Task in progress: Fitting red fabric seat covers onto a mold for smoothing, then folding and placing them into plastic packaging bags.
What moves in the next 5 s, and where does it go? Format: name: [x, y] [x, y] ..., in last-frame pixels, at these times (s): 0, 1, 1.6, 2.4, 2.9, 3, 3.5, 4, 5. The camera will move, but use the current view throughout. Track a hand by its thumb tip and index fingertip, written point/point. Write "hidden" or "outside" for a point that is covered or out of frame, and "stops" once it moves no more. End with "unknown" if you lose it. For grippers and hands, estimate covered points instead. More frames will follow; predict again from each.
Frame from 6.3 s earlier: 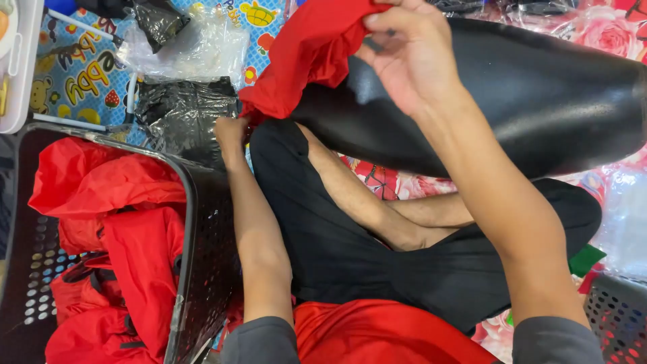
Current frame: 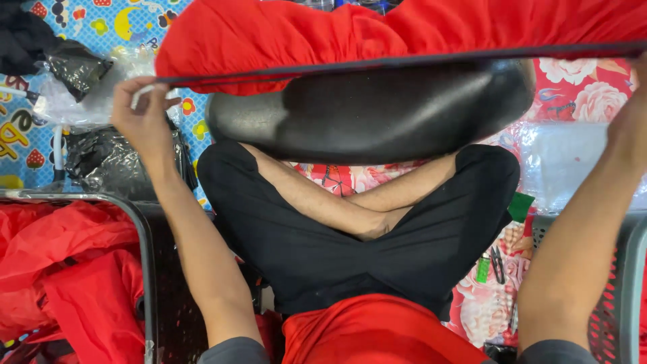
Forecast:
red fabric seat cover: [389, 35] [370, 71] [363, 74] [360, 71] [369, 66] [375, 64] [401, 62] [405, 62] [408, 61]
left hand: [163, 87]/[153, 81] [202, 135]/[197, 127] [206, 137]/[200, 130] [197, 131]/[187, 126] [243, 86]/[228, 76] [298, 70]/[291, 57] [360, 119]/[364, 105] [316, 116]/[312, 110] [311, 112]/[314, 115]
right hand: outside/[637, 51] [533, 115]/[540, 108] [520, 120]/[523, 102] [299, 128]/[300, 93] [295, 131]/[310, 86] [302, 118]/[327, 77] [416, 96]/[423, 89] [419, 106]/[431, 105] [420, 102]/[424, 106]

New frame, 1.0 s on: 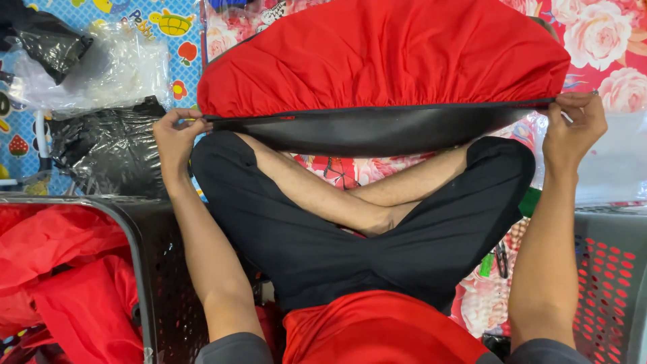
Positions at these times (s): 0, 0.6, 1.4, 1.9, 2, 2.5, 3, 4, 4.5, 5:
red fabric seat cover: [384, 59] [376, 62] [374, 58] [386, 54] [395, 52] [419, 50] [421, 49] [425, 48] stops
left hand: [205, 124]/[199, 116] [209, 127]/[202, 118] [200, 121]/[190, 114] [252, 74]/[237, 64] [313, 58]/[305, 44] [373, 111]/[379, 96] [326, 106]/[321, 100] [320, 102]/[323, 106] [393, 98]/[393, 88] [384, 97]/[389, 86]
right hand: [553, 108]/[562, 101] [540, 114]/[546, 95] [307, 118]/[308, 81] [303, 121]/[319, 73] [312, 109]/[340, 65] [431, 87]/[439, 78] [434, 97]/[446, 96] [435, 93]/[439, 97] [431, 93]/[436, 96] [432, 98]/[439, 92]

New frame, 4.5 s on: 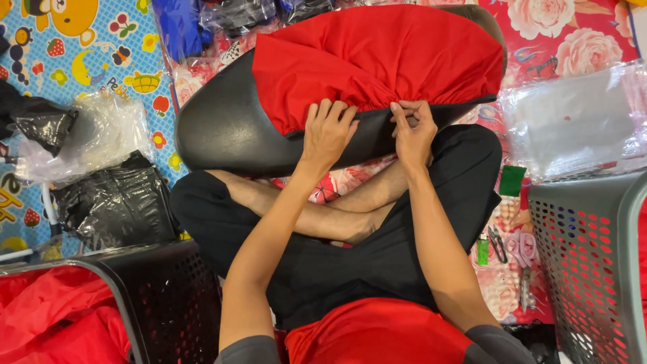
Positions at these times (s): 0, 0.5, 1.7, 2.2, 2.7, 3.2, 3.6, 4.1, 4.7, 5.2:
red fabric seat cover: [382, 61] [381, 61] [380, 61] [377, 66] [378, 66] [375, 64] [371, 70] [371, 72] [367, 68] [312, 82]
left hand: [357, 115]/[353, 106] [351, 114]/[351, 105] [294, 129]/[290, 127] [290, 139]/[289, 140] [297, 147]/[289, 140] [379, 120]/[392, 104] [381, 121]/[390, 106] [377, 126]/[387, 110] [379, 133]/[383, 109] [375, 136]/[377, 118]
right hand: [394, 103]/[400, 104] [394, 108]/[399, 102] [373, 112]/[374, 108] [376, 108]/[376, 109] [385, 112]/[384, 104] [391, 113]/[388, 109] [478, 98]/[514, 119] [502, 95]/[509, 92] [493, 62]/[505, 56] [272, 135]/[267, 134]

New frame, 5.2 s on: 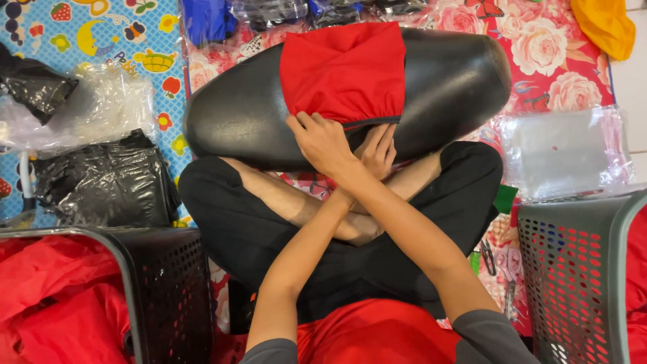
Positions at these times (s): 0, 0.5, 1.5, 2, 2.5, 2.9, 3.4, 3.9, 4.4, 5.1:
red fabric seat cover: [344, 75] [356, 66] [350, 69] [352, 68] [352, 74] [314, 100] [309, 89] [312, 90] stops
left hand: [394, 138]/[398, 120] [392, 150]/[402, 128] [316, 130]/[316, 127] [315, 134]/[316, 135] [320, 140]/[318, 141] [360, 156]/[358, 155] [362, 155]/[361, 150] [291, 97]/[280, 80] [302, 99]/[302, 80] [304, 105]/[304, 87]
right hand: [297, 122]/[292, 120] [316, 119]/[325, 124] [379, 117]/[390, 100] [390, 112]/[390, 98] [392, 112]/[408, 123] [373, 83]/[376, 83] [339, 102]/[336, 72] stops

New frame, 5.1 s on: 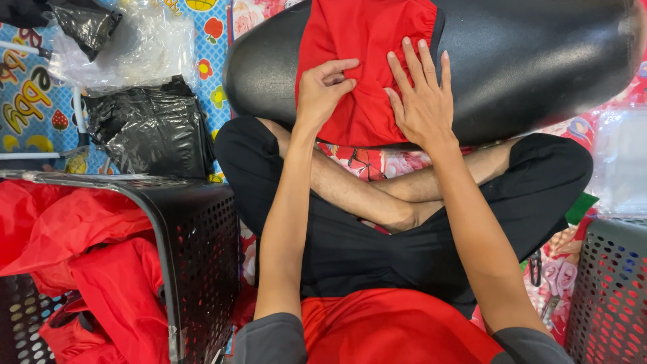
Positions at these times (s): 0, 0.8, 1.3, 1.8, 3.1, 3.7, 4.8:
left hand: [353, 85]/[355, 63] [368, 91]/[366, 73] [364, 85]/[364, 76] [204, 58]/[219, 64] [321, 26]/[315, 14] [319, 14]/outside [359, 129]/[369, 86]

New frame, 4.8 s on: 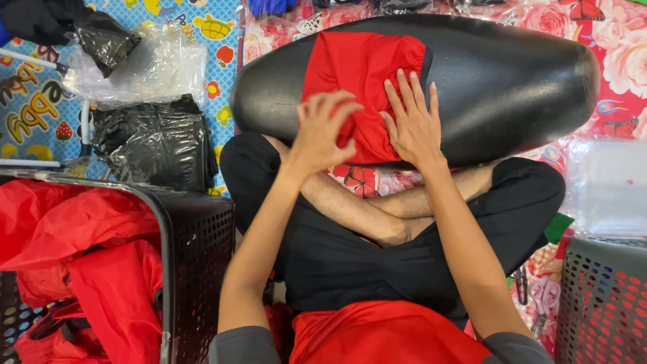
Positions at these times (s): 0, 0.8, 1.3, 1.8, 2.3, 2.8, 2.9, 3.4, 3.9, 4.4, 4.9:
red fabric seat cover: [364, 95] [363, 104] [364, 105] [370, 93] [371, 79] [373, 72] [376, 70] stops
left hand: [351, 142]/[362, 104] [397, 158]/[396, 157] [401, 155]/[401, 150] [377, 152]/[377, 100] [330, 58]/[329, 62] [326, 46]/[325, 55] [326, 40]/[325, 49] [323, 48]/[320, 58] [323, 47]/[321, 58] [325, 46]/[322, 57] [323, 43]/[316, 56]
right hand: [383, 112]/[386, 81] [430, 106]/[411, 77] [416, 161]/[400, 133] [429, 107]/[429, 111] [433, 49]/[433, 53] [433, 58]/[436, 65] [437, 50]/[437, 60] [434, 42]/[442, 55] [432, 53]/[440, 51] [437, 49]/[445, 49] [435, 51]/[438, 50]

